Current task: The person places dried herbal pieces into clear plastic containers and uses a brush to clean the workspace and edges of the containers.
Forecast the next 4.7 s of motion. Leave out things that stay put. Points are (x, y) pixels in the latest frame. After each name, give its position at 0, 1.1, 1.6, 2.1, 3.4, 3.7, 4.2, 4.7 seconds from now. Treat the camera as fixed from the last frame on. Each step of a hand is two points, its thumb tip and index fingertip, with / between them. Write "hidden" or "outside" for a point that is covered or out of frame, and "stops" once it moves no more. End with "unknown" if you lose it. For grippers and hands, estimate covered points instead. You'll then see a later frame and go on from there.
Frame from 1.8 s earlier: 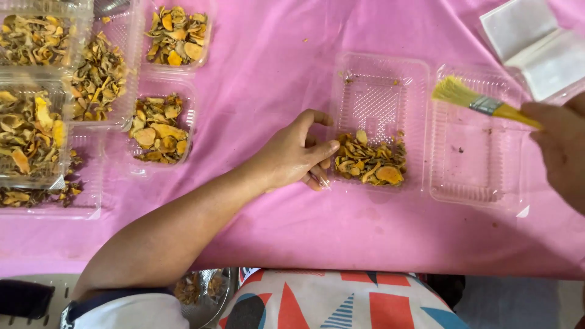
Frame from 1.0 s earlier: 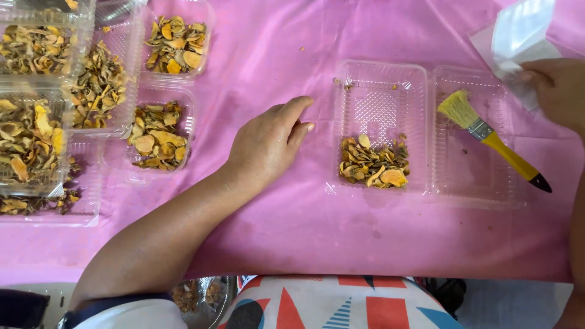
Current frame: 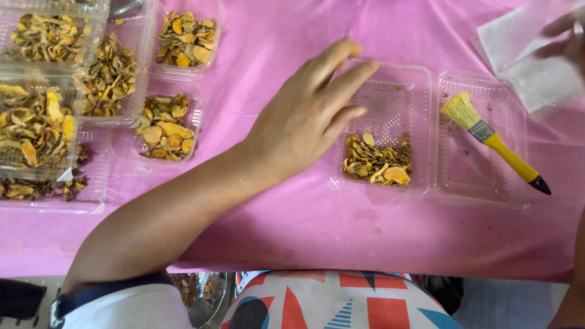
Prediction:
small clear plastic bag: (548, 46) (410, 68) (403, 89) (396, 84) (364, 87) (374, 101) (369, 122) (378, 190)
left hand: (363, 108)/(370, 63) (364, 62)/(353, 63) (403, 168)/(412, 26) (376, 120)/(381, 21) (393, 159)/(425, 35) (392, 170)/(413, 29) (367, 96)/(361, 104) (377, 140)/(377, 146)
right hand: (548, 56)/(533, 48) (464, 59)/(487, 57) (429, 68)/(460, 84) (429, 87)/(444, 71) (415, 106)/(407, 109) (417, 109)/(408, 94) (410, 120)/(410, 105) (407, 176)/(382, 167)

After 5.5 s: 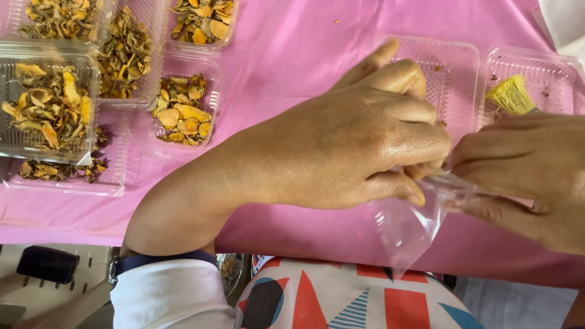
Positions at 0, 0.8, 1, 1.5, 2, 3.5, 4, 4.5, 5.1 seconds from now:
small clear plastic bag: (416, 215) (403, 189) (413, 140) (415, 92) (403, 78) (386, 76) (377, 67) (395, 74) (392, 72)
left hand: (423, 210)/(406, 174) (421, 214)/(414, 191) (427, 186)/(450, 108) (389, 143)/outside (362, 135)/outside (336, 125)/(385, 29) (346, 113)/(378, 18) (358, 119)/(391, 20) (362, 110)/(392, 14)
right hand: (449, 203)/(436, 187) (476, 203)/(459, 189) (475, 161)/(464, 141) (448, 132)/(435, 115) (464, 113)/(456, 94) (412, 142)/(392, 121) (451, 92)/(444, 75) (432, 65)/(428, 48) (422, 76)/(414, 37)

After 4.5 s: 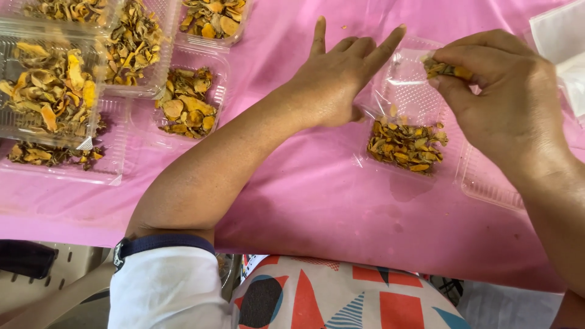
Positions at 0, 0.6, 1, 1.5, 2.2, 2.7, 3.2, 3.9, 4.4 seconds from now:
small clear plastic bag: (398, 80) (396, 79) (374, 55) (381, 67) (381, 78) (395, 76) (382, 55) (383, 68) (387, 74)
left hand: (359, 122)/(398, 29) (364, 114)/(399, 24) (377, 100)/(390, 22) (369, 114)/(401, 2) (354, 107)/(393, 12) (360, 113)/(401, 14) (382, 99)/(395, 14) (390, 105)/(394, 3) (374, 110)/(394, 11)
right hand: (434, 74)/(432, 58) (425, 83)/(420, 46) (484, 32)/(472, 30) (400, 150)/(380, 132) (444, 111)/(439, 93) (432, 70)/(423, 47) unknown

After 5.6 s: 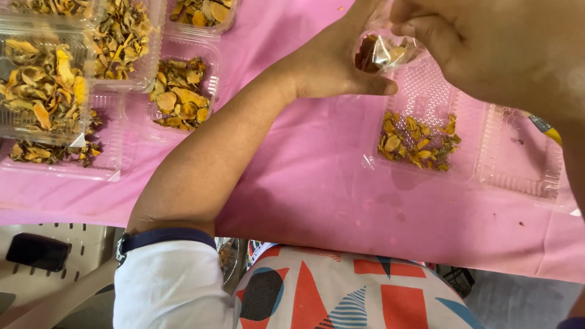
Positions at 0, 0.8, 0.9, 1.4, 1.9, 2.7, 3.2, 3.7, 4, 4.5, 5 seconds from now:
small clear plastic bag: (386, 50) (387, 47) (385, 47) (384, 49) (384, 55) (385, 56) (385, 56) (378, 32) (378, 28) (376, 35) (385, 33)
open clear clamshell container: (480, 117) (480, 117) (480, 117) (480, 117) (480, 117) (480, 117) (480, 117) (480, 117) (480, 117) (472, 117) (467, 118)
bunch of dried yellow herb slices: (382, 55) (368, 54) (366, 56) (371, 52) (370, 57) (372, 62) (376, 61) (370, 38) (375, 34) (373, 41) (368, 46)
left hand: (398, 92)/outside (377, 99)/outside (377, 101)/outside (380, 95)/outside (377, 104)/outside (375, 101)/(400, 35) (377, 102)/(393, 26) (391, 65)/(390, 21) (390, 63)/(388, 18) (391, 67)/(384, 15) (393, 81)/(398, 1)
right hand: (416, 13)/(412, 33) (513, 55)/(514, 40) (461, 107)/(452, 100) (389, 164)/(371, 141) (446, 153)/(392, 147) (498, 77)/(482, 48) (420, 31)/(410, 28) (503, 68)/(508, 56) (452, 160)/(444, 135) (418, 134)/(412, 130) (401, 161)/(367, 160)

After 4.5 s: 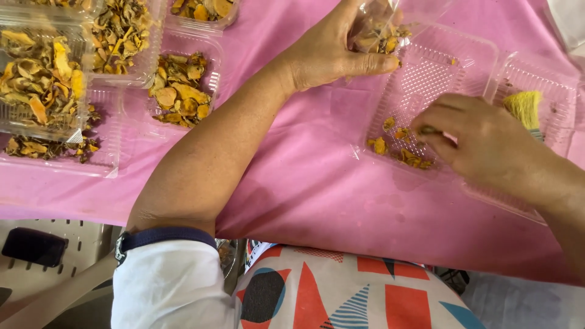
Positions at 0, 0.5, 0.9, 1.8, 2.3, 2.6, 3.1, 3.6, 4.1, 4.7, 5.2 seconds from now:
small clear plastic bag: (380, 32) (390, 30) (391, 38) (392, 44) (393, 41) (390, 41) stops
open clear clamshell container: (475, 117) (470, 118) (470, 122) (470, 122) (470, 122) (470, 122) (470, 122) (470, 122) (463, 129) (457, 134) (456, 141)
bunch of dried yellow herb slices: (378, 38) (373, 44) (378, 52) stops
left hand: (395, 65)/(389, 11) (396, 79)/outside (392, 88)/(407, 15) (395, 87)/(403, 16) (395, 86)/(405, 13) (394, 86)/(405, 13) (394, 88)/(406, 16) (394, 89)/(405, 18) (392, 89)/(404, 16) (393, 89)/(409, 19) (390, 91)/(409, 19)
right hand: (420, 133)/(414, 129) (401, 160)/(368, 158) (428, 125)/(415, 121) outside (418, 159)/(391, 149) (412, 159)/(389, 159) (458, 101)/(440, 102) unknown

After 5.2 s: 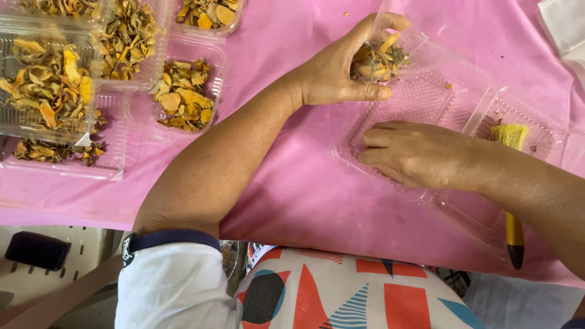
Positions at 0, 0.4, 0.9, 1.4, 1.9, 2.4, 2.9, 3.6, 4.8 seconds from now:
small clear plastic bag: (388, 53) (388, 53) (388, 54) (386, 51) (388, 42) (388, 30) (374, 19) (357, 25) (397, 32)
open clear clamshell container: (454, 146) (449, 152) (449, 152) (442, 159) (454, 142) (454, 142) (454, 142) (433, 105) (421, 105)
bunch of dried yellow herb slices: (378, 60) (380, 61) (378, 61) (376, 59) (379, 53) (384, 44) (371, 33) (354, 28) (392, 50)
left hand: (389, 97)/(407, 29) (392, 96)/(405, 28) (394, 95)/(405, 29) (391, 96)/(402, 26) (390, 89)/(404, 17) (391, 84)/(407, 0) (374, 41)/outside (381, 15)/(366, 30) (394, 77)/outside
right hand: (375, 162)/(362, 161) (425, 94)/(416, 99) (460, 19)/(461, 21) (414, 175)/(358, 172) (392, 157)/(390, 160) outside (467, 95)/(479, 60) (375, 150)/(367, 152) outside/(546, 11)

